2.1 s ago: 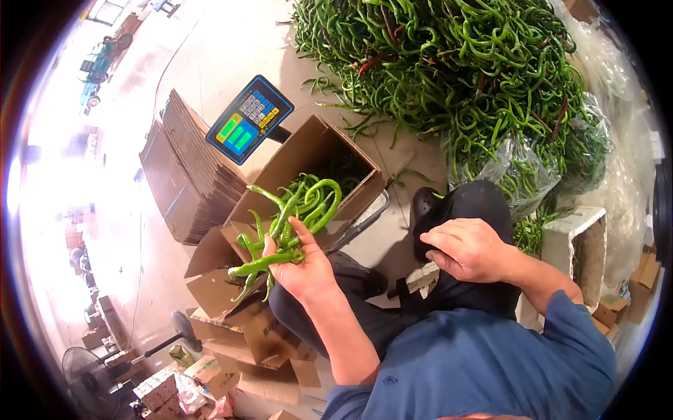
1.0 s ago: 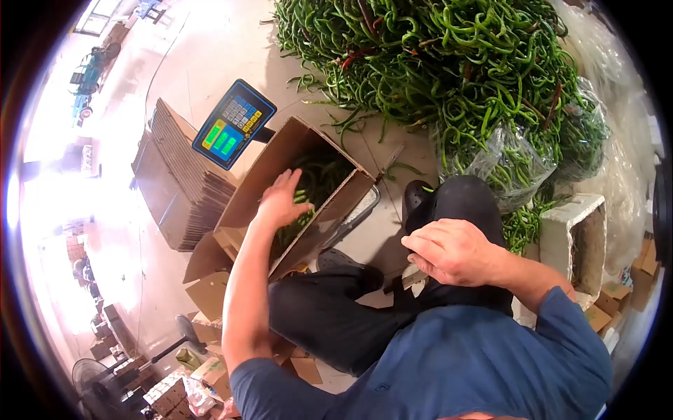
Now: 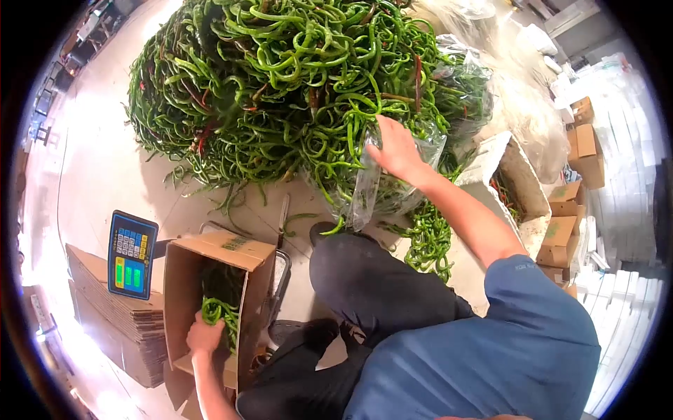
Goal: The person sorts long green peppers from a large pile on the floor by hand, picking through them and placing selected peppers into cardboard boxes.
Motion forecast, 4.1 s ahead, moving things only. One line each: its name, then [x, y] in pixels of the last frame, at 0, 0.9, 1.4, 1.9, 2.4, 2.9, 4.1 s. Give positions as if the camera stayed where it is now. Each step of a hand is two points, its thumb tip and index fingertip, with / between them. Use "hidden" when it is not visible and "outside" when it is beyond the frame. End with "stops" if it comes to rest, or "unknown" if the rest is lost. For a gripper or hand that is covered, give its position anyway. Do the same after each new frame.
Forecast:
small bunch of green peppers: [370, 118] [375, 107] [423, 93] [209, 184] [153, 311] [165, 329] [169, 341]
left hand: [221, 321]/[201, 314] [222, 337]/[197, 310] [236, 321]/[214, 294] [207, 307]/[205, 291] [148, 334]/[148, 321] [129, 364]/[128, 355] [127, 353]/[124, 345]
right hand: [371, 146]/[379, 115] [378, 122]/[386, 106] [427, 99]/[413, 87] [217, 181]/[186, 192] [161, 319]/[155, 305] [177, 327]/[168, 311] [176, 331]/[168, 322]

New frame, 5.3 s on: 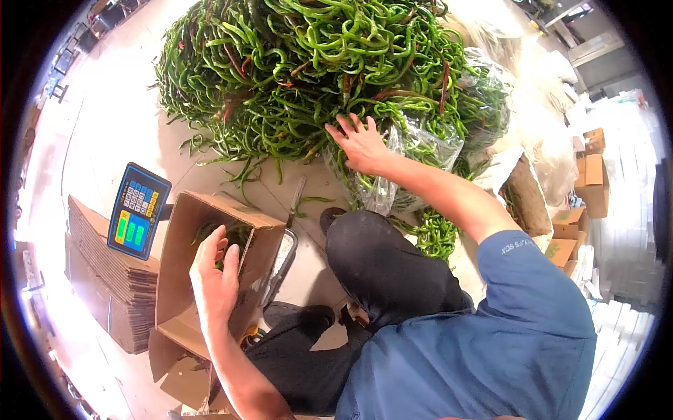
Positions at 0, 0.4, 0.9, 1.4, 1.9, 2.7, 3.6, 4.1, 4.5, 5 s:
bunch of long green peppers: hidden hidden [357, 115] [364, 99] [413, 70] [181, 232] [132, 264] [151, 273] [163, 269] [165, 271]
thin curled green pepper: hidden hidden hidden hidden hidden [160, 306] [139, 305] [133, 332] [143, 338] [137, 342]
left hand: [232, 248]/[221, 229] [231, 251]/[221, 233] [232, 259]/[221, 240] [236, 256]/[226, 237] [246, 250]/[237, 231] [177, 271]/[179, 217] [144, 303]/[143, 288] [134, 319]/[126, 316] [138, 313]/[135, 308] [131, 318]/[127, 312]
right hand: [350, 154]/[330, 125] [352, 141]/[335, 116] [374, 126]/[356, 114] [373, 102]/[365, 88] [422, 69]/[409, 46] [182, 224]/[133, 168] [130, 259]/[114, 241] [145, 267]/[136, 259] [157, 272]/[153, 265] [168, 266]/[156, 263]

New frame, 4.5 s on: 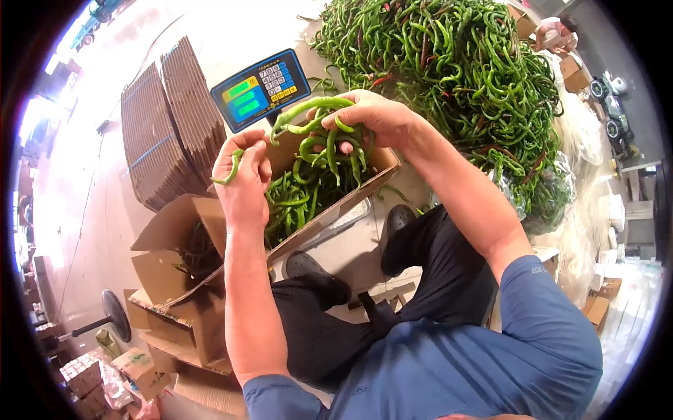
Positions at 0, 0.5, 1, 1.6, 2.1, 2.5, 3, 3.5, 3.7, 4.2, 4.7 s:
bunch of long green peppers: [328, 128] [318, 134] [317, 132] [318, 132] [318, 129] [315, 137] [316, 139] [313, 148] [314, 146] [321, 143] [320, 121]
thin curled green pepper: [233, 168] [210, 172] [274, 170] [259, 154] [251, 143] [262, 147] [268, 150] [273, 153] [276, 154] [237, 142] [191, 166]
long curved green peppers: hidden hidden hidden hidden hidden hidden hidden hidden hidden [278, 155] [234, 151]
left hand: [259, 141]/[261, 135] [234, 144]/[233, 136] [307, 155]/[302, 138] [298, 140]/[296, 129] [284, 140]/[290, 124] [300, 151]/[306, 136] [304, 150]/[305, 148] [294, 160]/[296, 152] [292, 156]/[289, 149] [262, 133]/[263, 136] [205, 129]/[214, 130]
right hand: [329, 123]/[311, 120] [337, 129]/[308, 123] [334, 122]/[307, 122] [324, 117]/[313, 125] [329, 114]/[317, 125] [331, 125]/[319, 134] [334, 133]/[317, 139] [333, 140]/[307, 138] [331, 138]/[307, 134] [337, 138]/[313, 141] [330, 114]/[315, 119]

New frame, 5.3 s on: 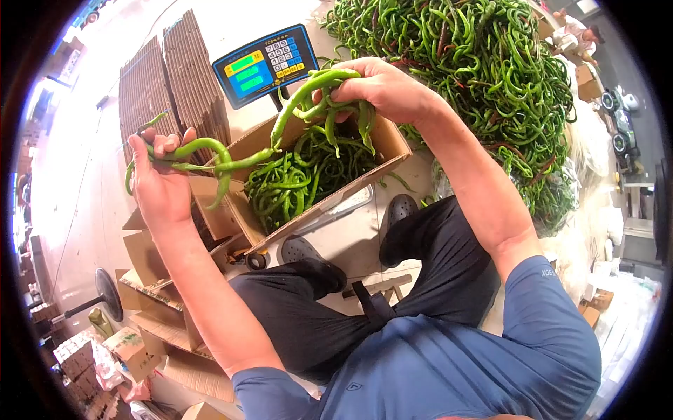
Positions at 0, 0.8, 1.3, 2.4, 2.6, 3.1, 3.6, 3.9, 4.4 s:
bunch of long green peppers: [328, 100] [348, 162] hidden hidden hidden hidden hidden hidden hidden
thin curled green pepper: [133, 168] [242, 89] [224, 96] [181, 116] [210, 110] [352, 89] [583, 191] [570, 285] hidden
long curved green peppers: [195, 152] [315, 104] [296, 89] [254, 108] [283, 120] [387, 84] [588, 189] [570, 287] hidden
bent green pepper: [244, 162] [352, 146] [340, 108] [329, 107] [362, 60] hidden hidden hidden hidden
left hand: [130, 141]/[152, 132] [271, 60]/[290, 68] [242, 60]/[258, 62] [202, 79]/[214, 78] [234, 82]/[248, 80] [368, 80]/[387, 72] [531, 236]/[532, 185] [484, 224]/[484, 198] [517, 234]/[521, 218]
right hand: [334, 96]/[314, 98] [343, 63]/[311, 98] [361, 117]/[348, 115] [351, 108]/[339, 110] [360, 83]/[357, 78] [375, 130]/[380, 116] [577, 205]/[583, 206] [567, 291]/[570, 288] [545, 187]/[545, 189]

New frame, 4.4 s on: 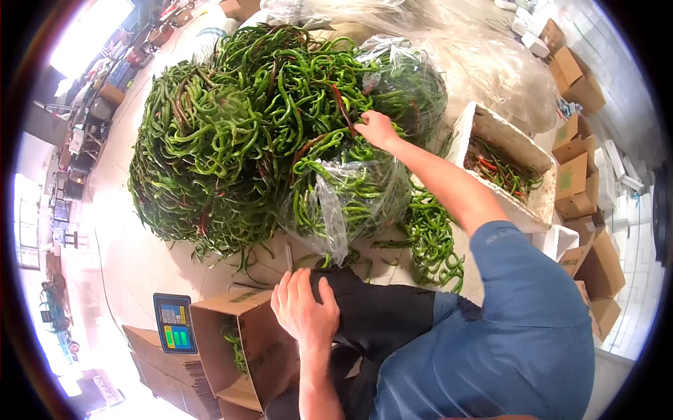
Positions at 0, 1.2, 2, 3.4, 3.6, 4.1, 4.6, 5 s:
long red pepper: [343, 108] [314, 92] [355, 87] [354, 106] [355, 83] [350, 103] [358, 78] [367, 61]
few slender green peppers: hidden hidden hidden hidden hidden hidden [356, 130] [380, 125]
right hand: [356, 126]/[363, 119] [330, 98]/[344, 96] [353, 109]/[357, 113] [367, 120]/[374, 115] [359, 108]/[367, 106] [357, 119]/[363, 115] [352, 111]/[356, 103] [372, 97]/[377, 90]

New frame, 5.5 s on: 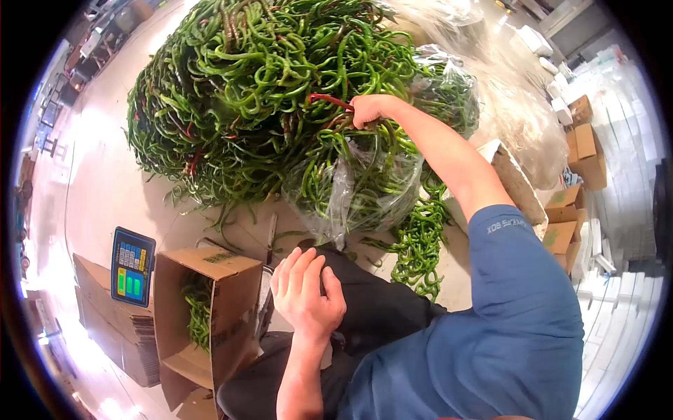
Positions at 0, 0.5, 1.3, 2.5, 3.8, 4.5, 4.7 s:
long red pepper: [332, 100] [332, 102] [469, 92] [572, 182] [516, 204] [358, 277] [356, 268]
reddish-brown pepper: [336, 121] [326, 113] [389, 97] [560, 192] [452, 252] [373, 244] [369, 241]
few slender green peppers: [387, 147] [379, 151] [402, 207] [527, 222] [362, 295] [363, 267] [359, 263]
left hand: [325, 269]/[321, 258] [318, 275]/[313, 265] [321, 292]/[317, 284] [408, 276]/[411, 270] [432, 282]/[428, 252] [409, 267]/[403, 248] [399, 257]/[396, 240]
right hand: [360, 127]/[359, 125] [357, 120]/[354, 113] [421, 155]/[415, 140] [552, 193]/[547, 196] [456, 271]/[435, 267] [432, 255]/[435, 234] [426, 256]/[424, 233]

